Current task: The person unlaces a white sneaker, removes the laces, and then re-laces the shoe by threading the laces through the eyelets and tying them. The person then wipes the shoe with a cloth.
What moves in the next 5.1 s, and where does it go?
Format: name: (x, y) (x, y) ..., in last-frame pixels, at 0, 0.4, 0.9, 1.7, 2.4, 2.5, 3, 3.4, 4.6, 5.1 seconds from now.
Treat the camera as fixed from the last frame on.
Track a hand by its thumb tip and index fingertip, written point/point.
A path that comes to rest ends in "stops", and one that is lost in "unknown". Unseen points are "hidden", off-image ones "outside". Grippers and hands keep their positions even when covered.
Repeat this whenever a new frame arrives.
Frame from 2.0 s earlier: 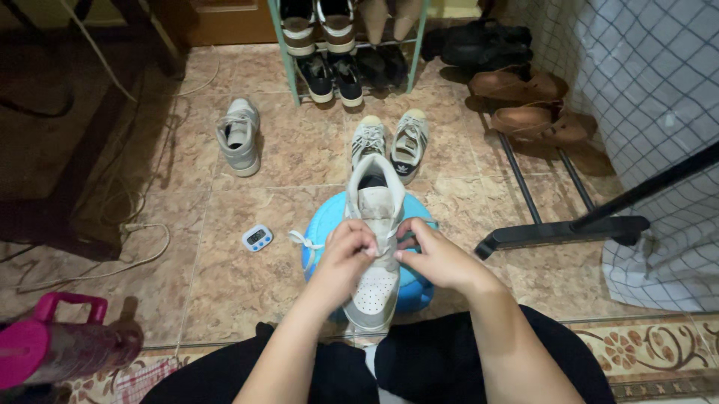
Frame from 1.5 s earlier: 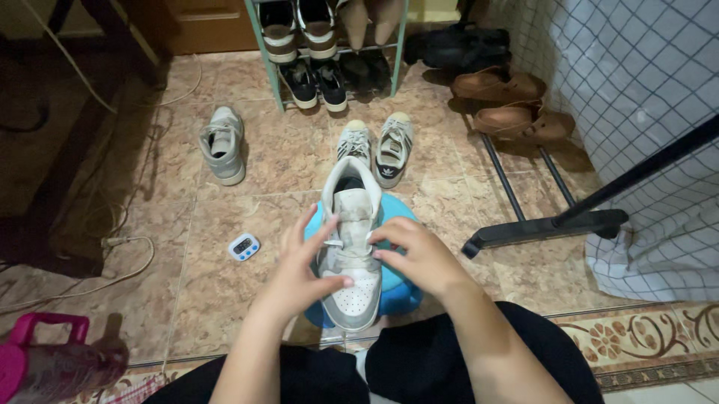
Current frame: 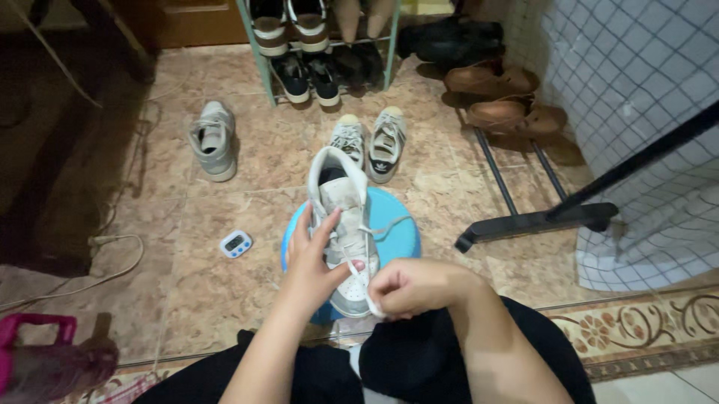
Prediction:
white shoelace: (357, 267) (362, 255) (381, 261) (351, 237) (341, 238) (344, 237) (342, 234) stops
left hand: (362, 267)/(338, 210) (364, 268)/(338, 211) (361, 267)/(336, 209) (314, 244)/(302, 233) (325, 249)/(334, 234) (327, 253)/(336, 238) (354, 258)/(352, 244) (300, 246)/(314, 227) (318, 244)/(325, 230) (334, 267)/(342, 256)
right hand: (386, 308)/(390, 314) (372, 236)/(381, 251) (403, 318)/(417, 320) (417, 213)/(419, 204) (360, 243)/(366, 196) (354, 272)/(362, 199) (353, 270)/(372, 194) (347, 266)/(374, 190) (347, 260)/(373, 189) (342, 257)/(368, 189)

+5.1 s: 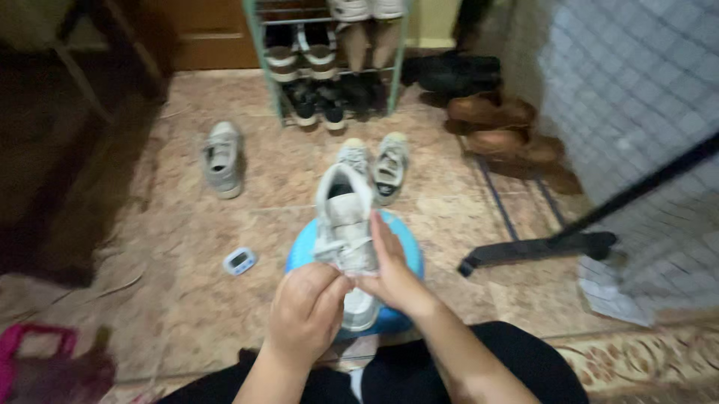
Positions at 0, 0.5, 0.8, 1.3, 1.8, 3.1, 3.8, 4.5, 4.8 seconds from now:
white shoelace: (346, 252) (334, 258) (344, 257) (322, 259) (300, 263) (350, 312) (408, 229) (359, 254) (364, 264)
left hand: (339, 289)/(348, 278) (290, 254)/(300, 243) (328, 260)/(322, 257) (273, 247)/(288, 253) (166, 243)/(181, 249) (317, 255)/(322, 247) (316, 255)/(318, 242) (358, 262)/(358, 256) (360, 261)/(360, 259)
right hand: (345, 278)/(373, 212) (351, 279)/(378, 211) (348, 280)/(377, 211) (350, 277)/(378, 209) (386, 259)/(390, 242) (446, 385)/(417, 381) (492, 205)/(496, 186) (375, 260)/(380, 261) (363, 283)/(380, 265)

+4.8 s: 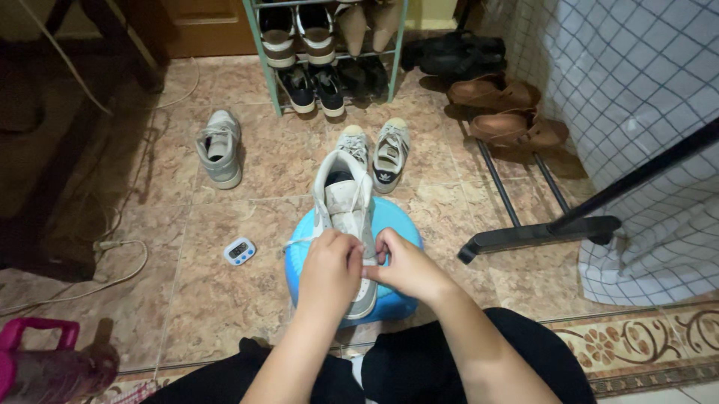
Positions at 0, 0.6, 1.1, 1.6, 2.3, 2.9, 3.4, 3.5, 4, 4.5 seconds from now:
white shoelace: (362, 254) (341, 247) (350, 246) (372, 248) (387, 273) (363, 252) (386, 270) (416, 286) (353, 241) (343, 244)
left hand: (358, 251)/(358, 248) (326, 248)/(325, 227) (354, 286)/(339, 220) (353, 283)/(334, 218) (355, 283)/(337, 218) (356, 284)/(339, 218) (354, 283)/(337, 217) (356, 283)/(337, 216) (315, 259)/(300, 220) (303, 238)/(301, 233)
right hand: (362, 273)/(378, 254) (366, 256)/(367, 240) (378, 246)/(373, 238) (404, 238)/(400, 236) (487, 347)/(474, 349) (395, 231)/(396, 224) (435, 270)/(436, 276) (515, 250)/(513, 258) (417, 217)/(418, 210) (360, 261)/(366, 255)

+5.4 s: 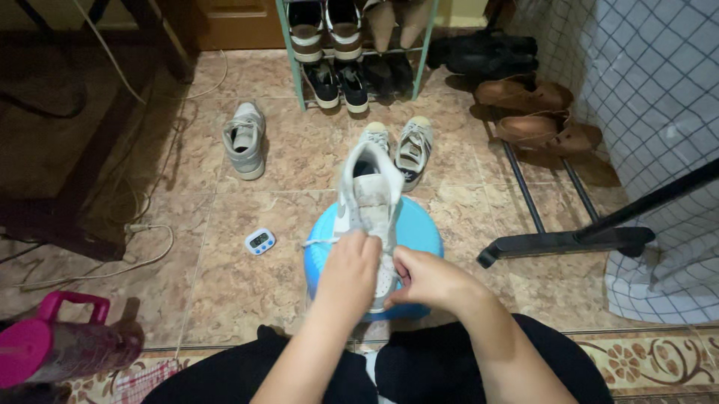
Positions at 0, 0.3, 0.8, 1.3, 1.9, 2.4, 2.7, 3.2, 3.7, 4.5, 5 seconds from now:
white shoelace: (365, 241) (364, 236) (368, 240) (359, 241) (365, 240) (371, 244) (381, 244) (381, 252) (389, 256) (372, 254) (400, 277)
left hand: (371, 260)/(374, 247) (343, 244)/(349, 232) (363, 252)/(363, 239) (342, 244)/(340, 234) (404, 273)/(401, 257) (341, 251)/(344, 240) (355, 249)/(357, 236) (445, 320)/(453, 305) (345, 251)/(348, 219) (339, 238)/(340, 229) (464, 362)/(473, 347)
right hand: (387, 306)/(405, 275) (383, 300)/(403, 273) (370, 288)/(379, 205) (369, 286)/(381, 203) (375, 273)/(381, 204) (371, 284)/(382, 204) (371, 286)/(381, 204) (375, 277)/(382, 205) (372, 283)/(383, 205) stops

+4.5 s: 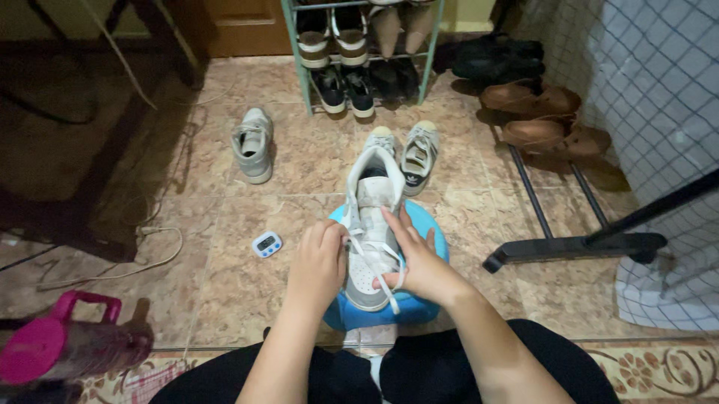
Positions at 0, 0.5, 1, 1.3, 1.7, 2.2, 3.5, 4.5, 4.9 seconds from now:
white shoelace: (374, 258) (401, 281) (372, 254) (373, 257) (389, 261) (429, 232) (327, 243) (375, 239) (368, 243)
left hand: (342, 241)/(343, 233) (465, 367)/(474, 352) (345, 239)/(340, 239) (346, 240)/(341, 246) (334, 226)/(334, 229) (185, 214)/(185, 247) (160, 231)/(173, 228) (372, 255)/(373, 246) (368, 252)/(364, 251)
right hand: (378, 288)/(385, 209) (374, 286)/(385, 207) (377, 278)/(384, 211) (381, 273)/(375, 222) (379, 270)/(379, 247) (507, 190)/(487, 202) (428, 237)/(432, 237) (376, 290)/(387, 216) (366, 282)/(367, 233)

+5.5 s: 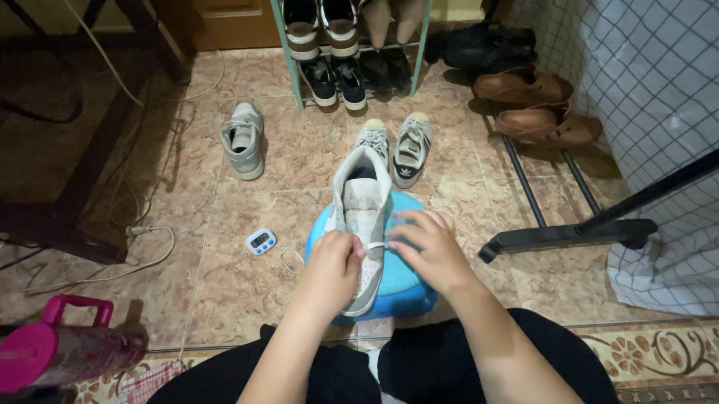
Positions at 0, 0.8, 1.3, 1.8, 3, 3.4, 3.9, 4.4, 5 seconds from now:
white shoelace: (372, 245) (366, 238) (372, 233) (358, 244) (366, 240) (386, 253) (362, 240) (364, 240) (414, 260)
left hand: (358, 253)/(358, 252) (366, 257)/(361, 256) (369, 259)/(368, 257) (335, 253)/(334, 253) (336, 240)/(351, 223) (336, 237)/(350, 227) (327, 238)/(351, 226) (318, 240)/(346, 226) (338, 240)/(355, 226)
right hand: (392, 251)/(389, 235) (368, 297)/(371, 213) (371, 290)/(371, 216) (368, 287)/(373, 207) (364, 264)/(360, 261) (434, 261)/(429, 270) (348, 267)/(347, 254) (352, 265)/(352, 257) (527, 277)/(523, 279)

